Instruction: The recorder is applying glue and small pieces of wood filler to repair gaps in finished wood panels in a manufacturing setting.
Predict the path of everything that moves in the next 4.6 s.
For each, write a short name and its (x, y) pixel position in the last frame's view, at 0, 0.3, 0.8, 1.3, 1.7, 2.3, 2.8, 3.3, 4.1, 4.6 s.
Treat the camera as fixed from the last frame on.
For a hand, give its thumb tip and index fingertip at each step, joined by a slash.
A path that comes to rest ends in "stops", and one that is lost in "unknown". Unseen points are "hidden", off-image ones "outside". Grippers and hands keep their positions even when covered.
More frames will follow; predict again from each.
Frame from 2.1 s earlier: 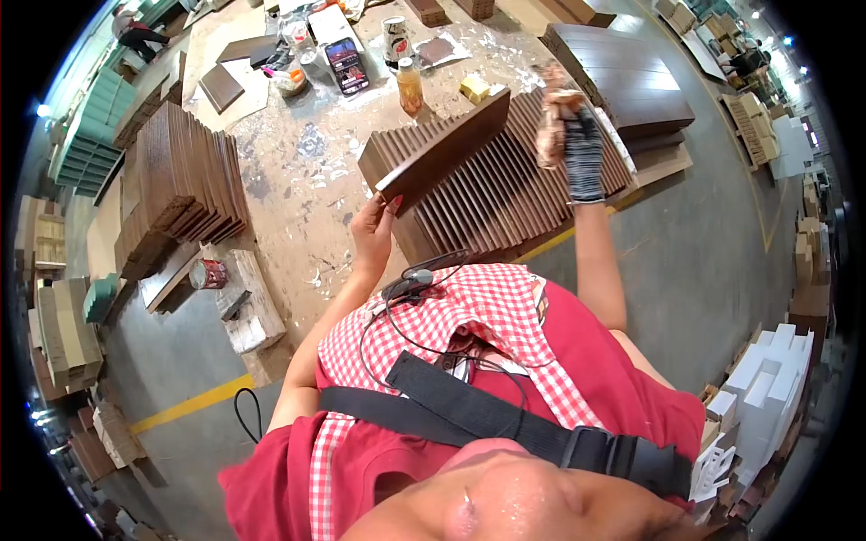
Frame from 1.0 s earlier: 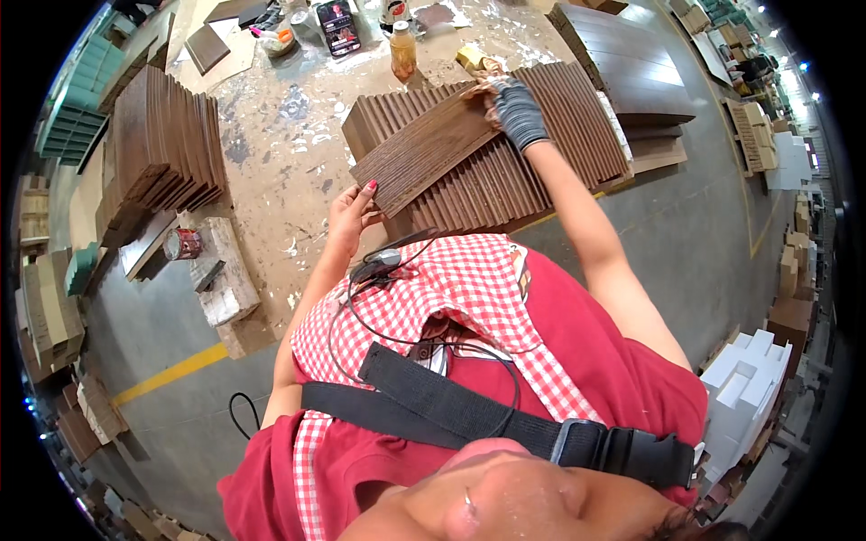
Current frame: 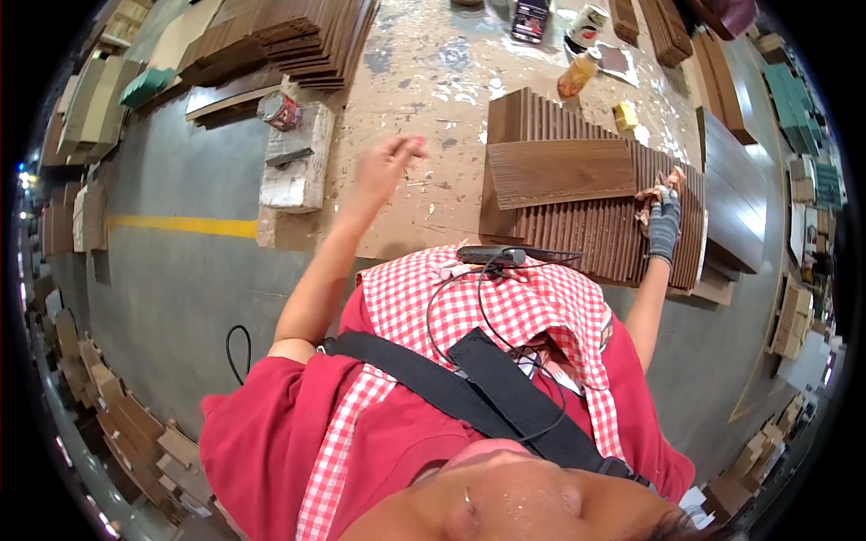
stained crumpled rag: (658, 197) (663, 202) (677, 198) stops
small flat metal scraper: (288, 157) (288, 157) (288, 157) (322, 172) (329, 182) (423, 145) (674, 204) (669, 194) (644, 178) (638, 179)
small cap of brown filler: hidden hidden hidden hidden hidden (401, 151) (652, 189) (634, 179) (627, 172) (618, 172)
left hand: (415, 145)/(421, 143) (290, 167)/(275, 146) (306, 179)/(299, 156) (301, 192)/(298, 168) (314, 194)/(310, 171) (399, 164)/(397, 147) (655, 203)/(659, 196) (642, 189)/(644, 159) (627, 179)/(633, 157) (621, 180)/(627, 160)
right hand: (657, 203)/(662, 189) (684, 189)/(690, 177) (671, 180)/(678, 167) (671, 236)/(679, 223) (664, 225)/(670, 211) (681, 220)/(685, 208) (668, 206)/(670, 193) (664, 199)/(665, 187) (641, 182)/(639, 174) (636, 185)/(634, 178)

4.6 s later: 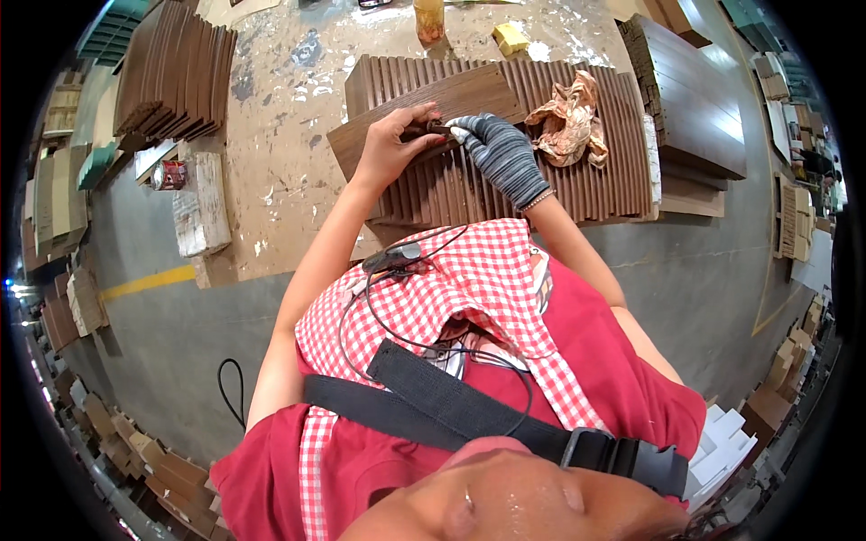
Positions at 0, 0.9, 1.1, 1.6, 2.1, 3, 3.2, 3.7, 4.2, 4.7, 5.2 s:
small flat metal scraper: (442, 128) (467, 123) (530, 95) (527, 87) (512, 86) (508, 81) (514, 83) (508, 84) (486, 75) (439, 69) (282, 167)
small cap of brown filler: (424, 128) (444, 141) (446, 140) (444, 139) (433, 138) (429, 136) (432, 141) (428, 143) (226, 134) (249, 174) (262, 179)
left hand: (435, 138)/(434, 105) (455, 151)/(452, 120) (457, 152)/(453, 120) (454, 151)/(449, 119) (444, 151)/(440, 117) (439, 149)/(434, 116) (441, 153)/(437, 119) (439, 156)/(433, 123) (224, 144)/(215, 133) (256, 183)/(235, 158) (271, 189)/(262, 161)
right hand: (460, 135)/(459, 125) (490, 132)/(481, 128) (551, 115)/(547, 101) (539, 96)/(543, 86) (523, 96)/(528, 84) (517, 92)/(524, 79) (524, 93)/(530, 81) (517, 95)/(522, 83) (487, 86)/(494, 75) (443, 84)/(443, 70) (288, 171)/(284, 159)

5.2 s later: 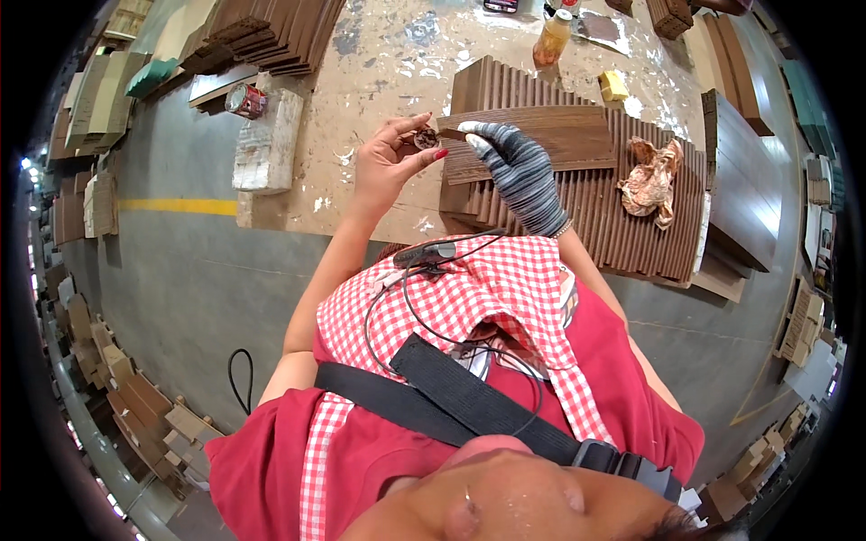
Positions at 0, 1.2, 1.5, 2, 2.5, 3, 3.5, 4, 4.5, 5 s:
small flat metal scraper: (453, 134) (402, 133) (396, 128) (419, 120) (423, 118) (424, 119) (419, 113) (429, 107) (458, 127) (536, 158)
small cap of brown filler: (425, 138) (396, 137) (391, 133) (400, 131) (410, 123) (412, 117) (406, 112) (415, 119) (443, 126) (522, 153)
left hand: (436, 153)/(429, 119) (399, 153)/(398, 116) (393, 148)/(392, 119) (398, 147)/(398, 113) (405, 138)/(416, 106) (400, 117)/(423, 102) (391, 109)/(423, 99) (397, 107)/(427, 106) (430, 113)/(457, 121) (513, 140)/(534, 149)
right hand: (477, 142)/(471, 128) (426, 141)/(412, 130) (418, 138)/(407, 123) (444, 133)/(439, 117) (443, 119)/(434, 106) (451, 127)/(437, 115) (444, 125)/(432, 109) (455, 119)/(446, 106) (477, 135)/(469, 126) (558, 165)/(543, 165)

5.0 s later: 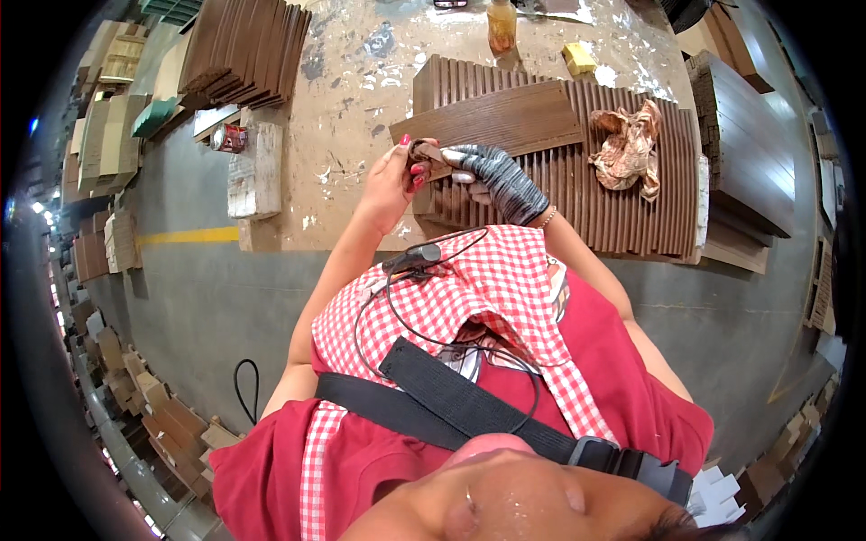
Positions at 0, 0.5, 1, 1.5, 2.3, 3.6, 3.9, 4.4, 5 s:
small flat metal scraper: (432, 154) (468, 153) (458, 169) (457, 165) (426, 192) (296, 329) (375, 366) (428, 361) (375, 329)
small cap of brown filler: (418, 153) (454, 150) (442, 161) (440, 167) (414, 189) (298, 331) (324, 365) (327, 375) (321, 329)
left hand: (404, 143)/(432, 145) (440, 136)/(468, 148) (423, 151)/(454, 151) (419, 166)/(444, 157) (391, 183)/(420, 185) (289, 328)/(304, 327) (315, 360)/(329, 360) (324, 368)/(337, 364) (330, 339)/(326, 319)
right hand: (456, 156)/(444, 159) (486, 156)/(478, 154) (477, 177)/(465, 178) (472, 174)/(476, 164) (433, 195)/(438, 184) (311, 334)/(313, 336) (383, 373)/(378, 371) (436, 371)/(428, 365) (385, 345)/(379, 335)

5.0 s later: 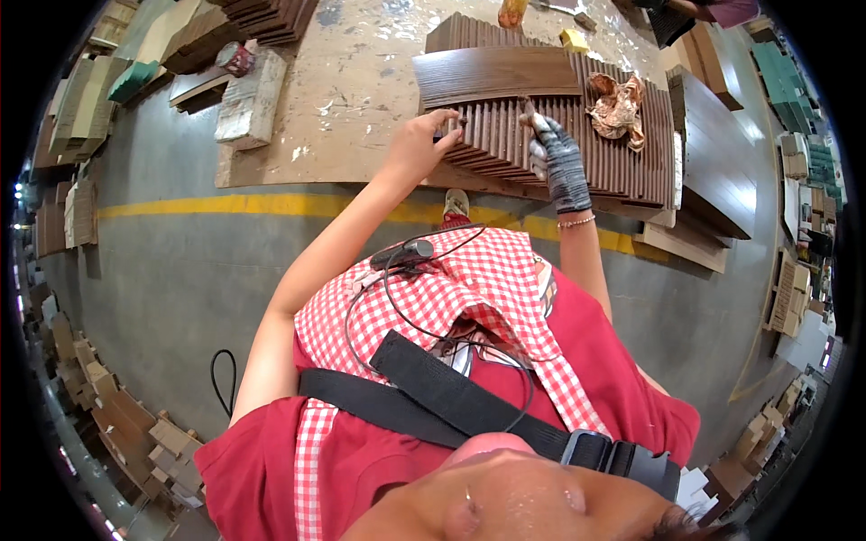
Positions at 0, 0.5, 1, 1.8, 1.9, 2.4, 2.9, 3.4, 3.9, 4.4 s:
small flat metal scraper: (529, 108) (505, 81) (363, 86) (256, 2) outside (187, 91) (243, 125) (323, 114) (413, 113) (422, 71)
small cap of brown filler: (445, 127) (441, 127) (232, 151) (203, 161) (200, 162) (190, 166) (209, 167) (265, 182) (282, 148) (326, 104)
left hand: (460, 133)/(455, 117) (455, 125)/(452, 118) (240, 146)/(242, 145) (223, 244)/(235, 244) (213, 231)/(225, 232) (188, 162)/(194, 161) (200, 158)/(214, 162) (256, 171)/(268, 177) (273, 134)/(287, 144) (316, 88)/(329, 99)
right hand: (538, 122)/(524, 122) (514, 92)/(504, 91) (367, 97)/(361, 101) (261, 8)/(257, 12) (249, 8)/(244, 16) (188, 95)/(192, 94) (244, 128)/(245, 133) (422, 101)/(418, 103) (415, 121)/(410, 122) (429, 77)/(425, 78)

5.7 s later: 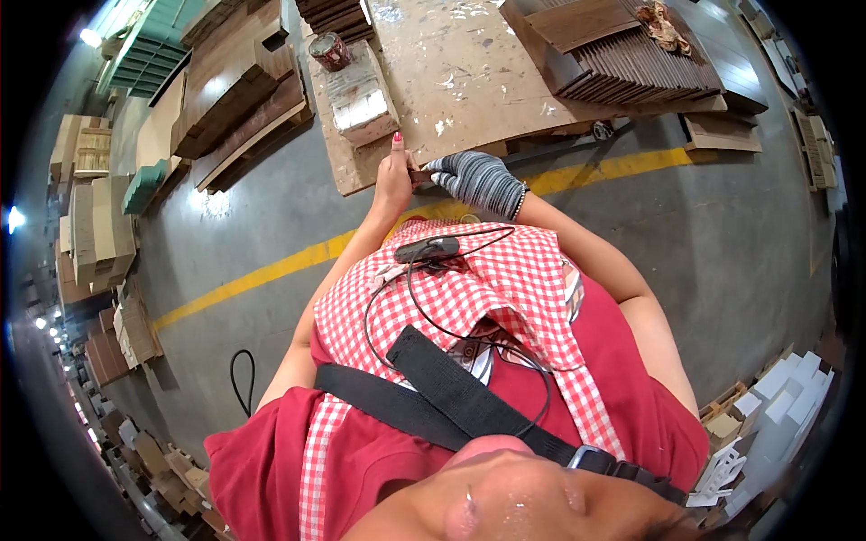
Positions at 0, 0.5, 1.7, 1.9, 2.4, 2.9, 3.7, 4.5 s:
small flat metal scraper: (421, 173) (415, 184) (406, 170) (408, 165) (422, 152) (411, 150) (507, 140) (541, 164)
small cap of brown filler: (411, 170) (404, 175) (395, 161) (400, 159) (398, 148) (401, 155) (422, 145) (444, 155)
left hand: (393, 142)/(410, 177) (380, 145)/(406, 176) (387, 145)/(400, 161) (389, 144)/(405, 155) (390, 136)/(400, 138) (387, 136)/(400, 144) (412, 122)/(427, 141) (434, 128)/(450, 147)
right hand: (434, 177)/(437, 177) (431, 199)/(410, 184) (420, 171)/(416, 175) (424, 170)/(419, 173) (434, 154)/(426, 157) (425, 155)/(423, 151) (520, 151)/(507, 149) (546, 171)/(536, 166)

